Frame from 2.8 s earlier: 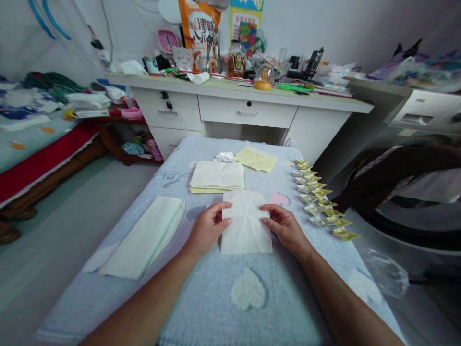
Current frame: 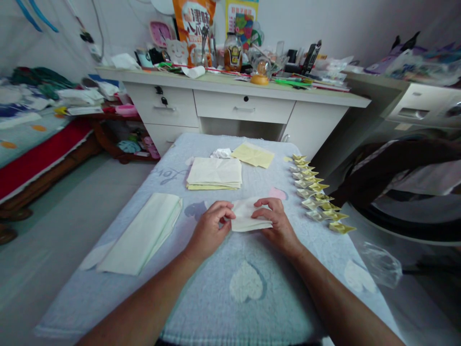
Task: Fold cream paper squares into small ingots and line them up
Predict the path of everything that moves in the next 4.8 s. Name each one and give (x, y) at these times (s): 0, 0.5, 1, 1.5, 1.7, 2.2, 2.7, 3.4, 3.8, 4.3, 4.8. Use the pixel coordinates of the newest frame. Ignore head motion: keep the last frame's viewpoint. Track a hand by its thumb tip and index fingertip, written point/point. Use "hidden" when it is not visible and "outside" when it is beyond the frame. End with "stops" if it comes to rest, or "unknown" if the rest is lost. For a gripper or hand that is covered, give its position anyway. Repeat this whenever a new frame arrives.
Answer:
left hand: (228, 222)/(235, 221) (233, 221)/(231, 224) (232, 220)/(228, 221) (231, 219)/(236, 208) (234, 222)/(235, 208) (229, 222)/(236, 207) (227, 223)/(233, 205) (221, 227)/(235, 218) (228, 215)/(219, 190) (229, 215)/(230, 197) (227, 223)/(231, 222)
right hand: (259, 223)/(251, 219) (251, 218)/(252, 220) (255, 216)/(260, 223) (255, 216)/(256, 206) (245, 219)/(246, 200) (235, 219)/(248, 193) (261, 223)/(268, 195) (266, 224)/(257, 221) (266, 227)/(257, 226) (251, 241)/(240, 235) (248, 242)/(243, 241)

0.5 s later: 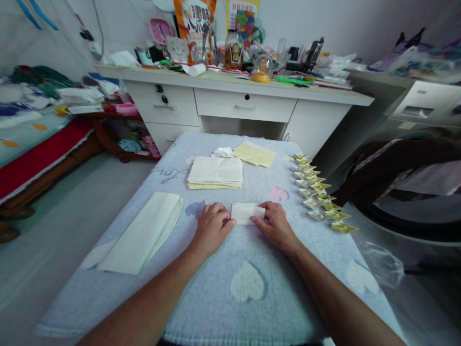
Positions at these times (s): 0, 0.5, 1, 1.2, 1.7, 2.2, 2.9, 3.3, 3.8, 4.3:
left hand: (234, 220)/(231, 223) (233, 219)/(229, 221) (232, 219)/(237, 207) (235, 221)/(236, 207) (230, 221)/(236, 207) (228, 222)/(234, 204) (222, 227)/(236, 218) (229, 215)/(219, 190) (230, 215)/(231, 196) (228, 223)/(232, 221)
right hand: (252, 217)/(253, 219) (256, 215)/(261, 222) (256, 216)/(257, 206) (246, 219)/(247, 199) (236, 219)/(249, 192) (262, 222)/(269, 194) (267, 224)/(258, 221) (267, 227)/(258, 226) (252, 241)/(241, 235) (249, 241)/(244, 241)

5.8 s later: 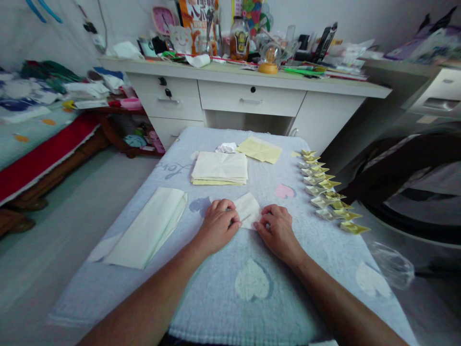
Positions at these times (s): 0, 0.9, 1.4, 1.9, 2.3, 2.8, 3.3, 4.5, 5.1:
right hand: (256, 223)/(260, 230) (256, 223)/(260, 230) (257, 223)/(261, 229) (257, 223)/(261, 229) (256, 222)/(261, 229) (257, 222)/(261, 228) (257, 222)/(261, 228) (257, 223)/(261, 222) (255, 235)/(241, 228)

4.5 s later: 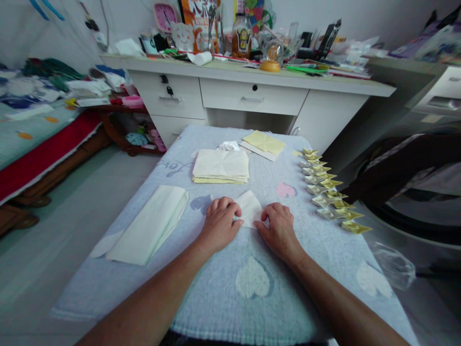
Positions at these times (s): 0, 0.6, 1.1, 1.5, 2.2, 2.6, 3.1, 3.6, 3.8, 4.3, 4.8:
cream paper square: (248, 210) (247, 208) (248, 210) (249, 211) (249, 211) (253, 208) (246, 219) (247, 222) stops
left hand: (240, 222)/(239, 216) (238, 221)/(239, 216) (236, 221)/(239, 216) (236, 221)/(239, 213) (238, 221)/(239, 186) (243, 208)/(236, 192) (237, 210)/(239, 199) (238, 215)/(244, 207) (240, 218)/(247, 209) (239, 219)/(248, 210) (240, 218)/(247, 215)
right hand: (258, 221)/(261, 221) (255, 234)/(242, 227) (257, 247)/(251, 232) (274, 251)/(265, 236) (257, 213)/(259, 187) (259, 205)/(266, 205) (261, 207)/(259, 200) (258, 212)/(258, 198) (260, 213)/(257, 205) (257, 216)/(250, 214) (258, 218)/(251, 217)

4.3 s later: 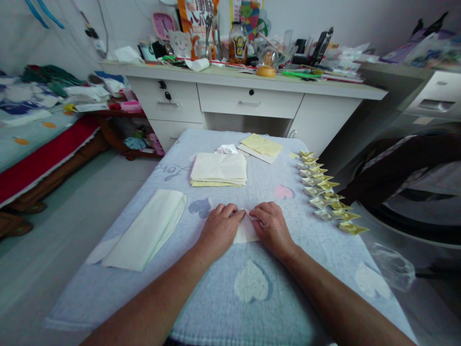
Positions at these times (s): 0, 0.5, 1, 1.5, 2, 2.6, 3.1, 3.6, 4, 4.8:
right hand: (255, 218)/(248, 217) (256, 221)/(249, 220) (252, 221)/(243, 217) (252, 227)/(244, 221) (252, 227)/(243, 220) (253, 228)/(241, 217) (255, 229)/(243, 219) (256, 229)/(245, 223) (255, 219)/(252, 221) (249, 217)/(251, 218)

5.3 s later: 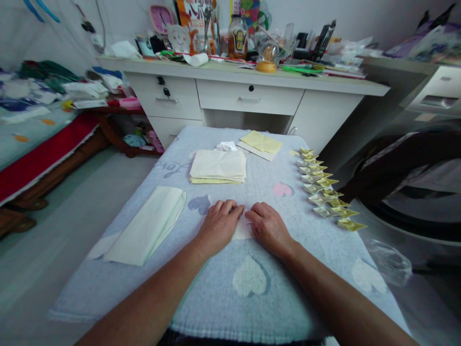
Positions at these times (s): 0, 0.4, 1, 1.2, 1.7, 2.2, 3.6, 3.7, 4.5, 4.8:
left hand: (237, 217)/(244, 208) (236, 218)/(244, 206) (236, 219)/(244, 206) (239, 219)/(245, 208) (240, 221)/(245, 208) (242, 222)/(246, 216) (236, 224)/(247, 222) (236, 224)/(248, 221) (237, 229)/(238, 220) (237, 230)/(239, 221)
right hand: (251, 219)/(245, 219) (253, 224)/(246, 222) (252, 223)/(246, 222) (252, 225)/(246, 223) (251, 224)/(245, 222) (252, 227)/(244, 221) (272, 240)/(269, 243) (268, 233)/(265, 234) (253, 230)/(244, 226) (254, 229)/(242, 222)

